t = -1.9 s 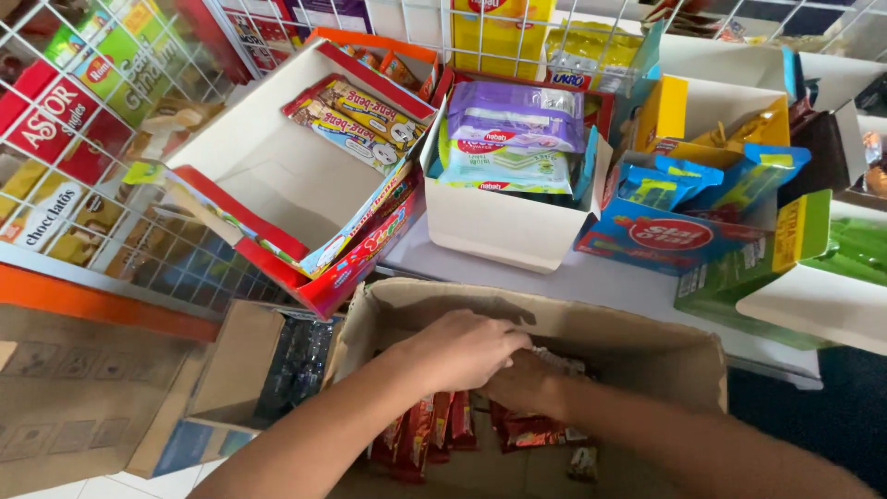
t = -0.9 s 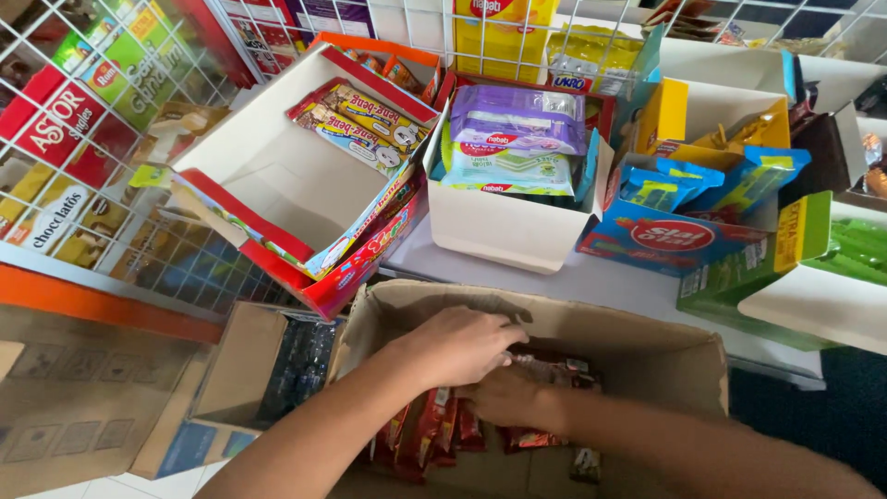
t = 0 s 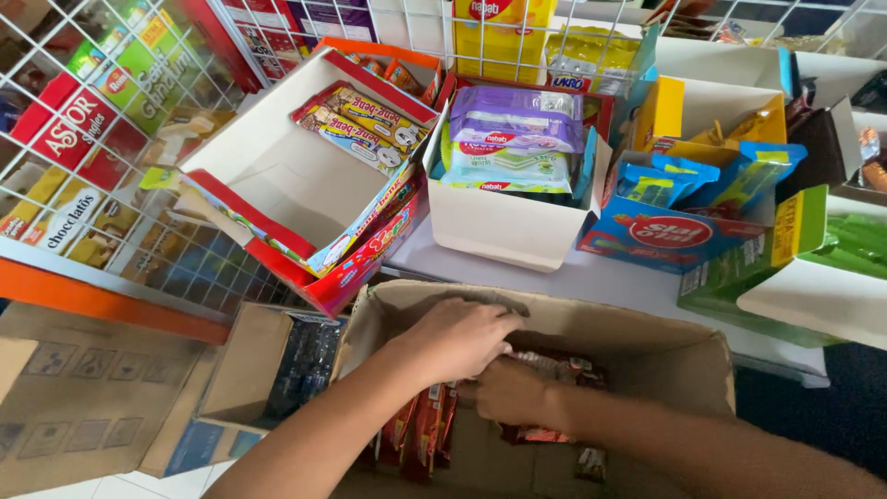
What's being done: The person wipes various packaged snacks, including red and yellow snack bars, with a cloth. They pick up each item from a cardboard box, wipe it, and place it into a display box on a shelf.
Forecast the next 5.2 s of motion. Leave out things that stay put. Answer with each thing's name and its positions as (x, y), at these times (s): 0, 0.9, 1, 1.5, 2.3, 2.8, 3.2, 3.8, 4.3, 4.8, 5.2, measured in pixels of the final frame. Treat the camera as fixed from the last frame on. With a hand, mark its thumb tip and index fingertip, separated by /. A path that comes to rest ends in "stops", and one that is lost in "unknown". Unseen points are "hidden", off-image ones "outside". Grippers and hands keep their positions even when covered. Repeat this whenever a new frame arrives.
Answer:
red and white checkered cloth: (543, 367) (575, 270) (496, 322) (512, 320) (591, 275) (584, 283) (516, 340) (527, 314) (502, 338) (493, 362) (547, 320)
red and yellow Beng-Beng bar: hidden (484, 230) (506, 225) (506, 235) (507, 286) (508, 282) (499, 277) (494, 270) (490, 269) (484, 276) (488, 301)
left hand: (507, 352)/(516, 326) (467, 257)/(490, 224) (470, 265)/(496, 229) (483, 269)/(514, 243) (492, 282)/(516, 240) (477, 263)/(511, 247) (464, 260)/(494, 246) (459, 268)/(506, 267) (459, 255)/(485, 226) (461, 253)/(487, 223) (486, 265)/(523, 248)
right hand: (489, 405)/(472, 388) (542, 280)/(579, 225) (506, 327)/(513, 292) (502, 351)/(488, 329) (551, 273)/(559, 242) (557, 296)/(568, 257) (506, 365)/(490, 342) (511, 329)/(507, 292) (508, 361)/(476, 334) (500, 387)/(470, 363) (512, 337)/(507, 303)

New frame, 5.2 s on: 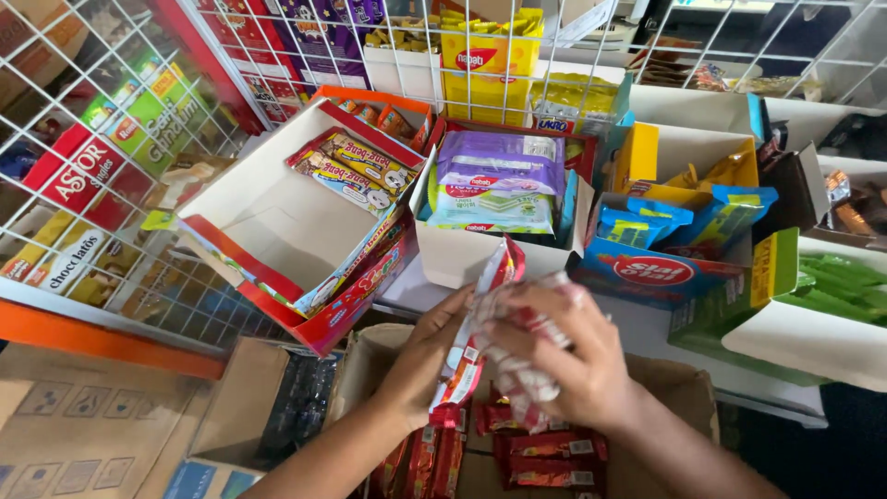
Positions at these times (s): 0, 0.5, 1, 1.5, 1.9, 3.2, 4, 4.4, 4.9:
red and white checkered cloth: (529, 347) (535, 336) (535, 332) (538, 345) (537, 354) (583, 436) (578, 445) (577, 442) (563, 317)
red and yellow Beng-Beng bar: (475, 330) (488, 332) (469, 324) (298, 182) (322, 223) (315, 208) stops
red and yellow Beng-Beng bar: hidden hidden hidden hidden hidden hidden (502, 408) (445, 416) (466, 273)
left hand: (472, 295)/(508, 278) (466, 294)/(500, 267) (442, 291)/(475, 281) (281, 173)/(248, 105) (333, 198)/(280, 172) (499, 310)/(494, 271) (494, 401)/(500, 376) (457, 297)/(473, 280) (451, 294)/(450, 236)
right hand: (498, 364)/(490, 330) (508, 355)/(511, 313) (519, 354)/(505, 315) (514, 365)/(510, 318) (518, 372)/(510, 325) (538, 408)/(498, 389) (533, 431)/(528, 420) (515, 437)/(467, 405) (552, 274)/(547, 226)

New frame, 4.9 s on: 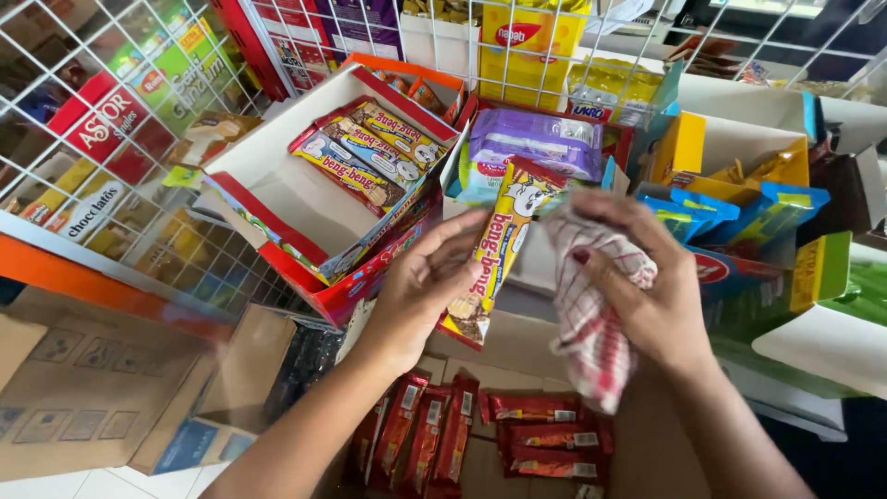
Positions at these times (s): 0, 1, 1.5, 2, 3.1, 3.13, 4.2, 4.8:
red and white checkered cloth: (596, 305) (569, 298) (581, 303) (582, 306) (546, 340) (538, 348) (540, 344) (542, 352)
red and yellow Beng-Beng bar: (499, 252) (523, 286) (530, 285) (515, 293) (499, 295) (489, 293) (485, 312) (309, 179)
left hand: (480, 273)/(482, 214) (492, 290)/(522, 252) (495, 284)/(516, 248) (483, 280)/(509, 261) (476, 275)/(507, 278) (475, 272)/(505, 274) (460, 269)/(483, 276) (288, 128)/(257, 97)
right hand: (588, 261)/(587, 210) (544, 312)/(551, 275) (560, 302)/(566, 265) (572, 299)/(574, 259) (543, 326)/(544, 287) (530, 339)/(528, 300) (537, 330)/(533, 288) (531, 358)/(517, 316)

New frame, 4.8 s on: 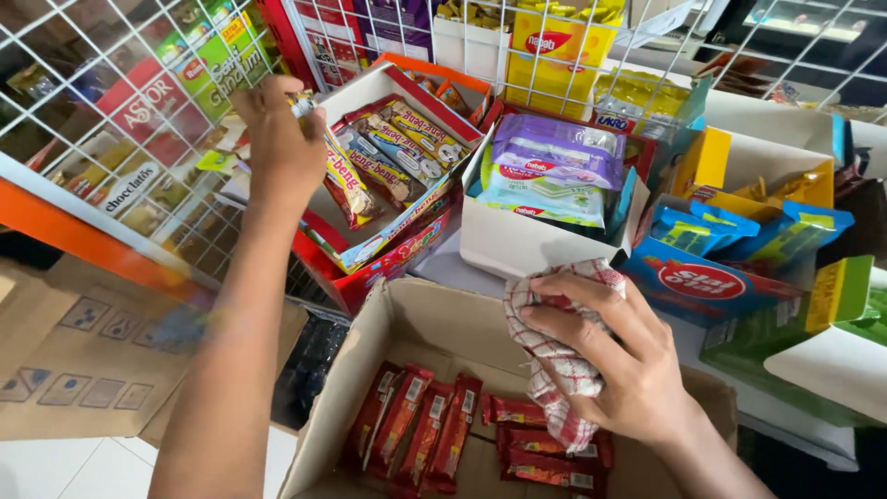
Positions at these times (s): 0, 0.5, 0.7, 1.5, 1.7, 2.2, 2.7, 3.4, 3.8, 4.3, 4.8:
red and white checkered cloth: (557, 347) (558, 348) (561, 375) (584, 455) (606, 438) (597, 321) (591, 311) (606, 320) (581, 322) (583, 318) (595, 324)
red and yellow Beng-Beng bar: (337, 166) (355, 202) (356, 200) (367, 189) stops
red and yellow Beng-Beng bar: (524, 412) (524, 412) (524, 412) (514, 415) (490, 392) (506, 274) (523, 312) (542, 319) (523, 309) (534, 319) (521, 335)
left hand: (321, 116)/(294, 83) (349, 208)/(333, 169) (384, 197)/(373, 149) (560, 356)/(577, 337) (532, 308)/(539, 272) (498, 268)/(513, 225) (514, 296)/(538, 259) (539, 331)/(552, 275) (537, 332)/(533, 272) (520, 316)/(544, 276) (524, 312)/(550, 278)
right hand: (545, 353)/(535, 309) (554, 356)/(531, 306) (553, 371)/(521, 313) (532, 435)/(483, 402) (546, 436)/(488, 408) (576, 305)/(586, 260) (573, 308)/(579, 282) (607, 288)/(625, 263) (556, 337)/(568, 320) (558, 315)/(571, 283) (575, 311)/(583, 282)

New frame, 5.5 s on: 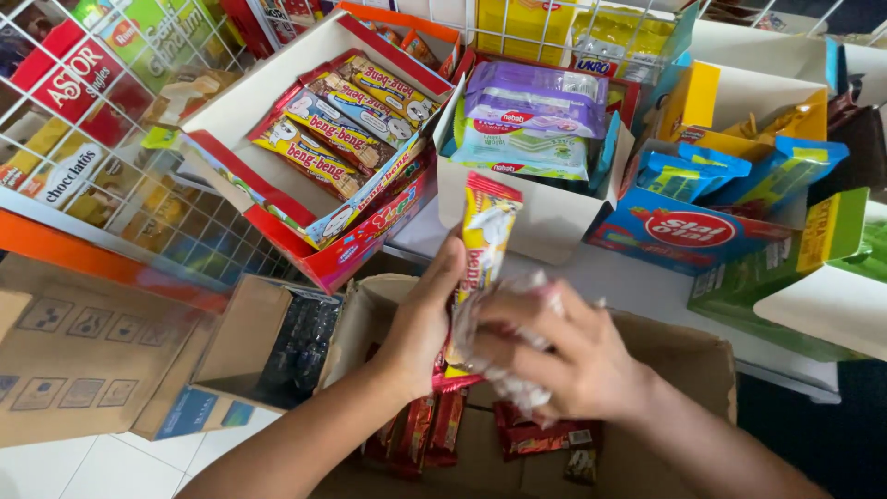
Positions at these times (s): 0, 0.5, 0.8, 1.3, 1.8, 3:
red and white checkered cloth: (510, 340) (513, 339) (520, 322) (481, 383) (540, 353) (562, 312)
red and yellow Beng-Beng bar: (475, 281) (452, 271) (486, 295) (466, 274) (434, 266) (478, 353)
left hand: (443, 243)/(490, 231) (415, 235)/(468, 226) (471, 262)/(502, 250) (447, 243)/(479, 220) (382, 242)/(433, 222) (483, 281)/(518, 283)
right hand: (507, 362)/(484, 326) (509, 366)/(480, 337) (502, 348)/(473, 336) (475, 410)/(448, 392) (511, 327)/(505, 284) (529, 310)/(541, 282)

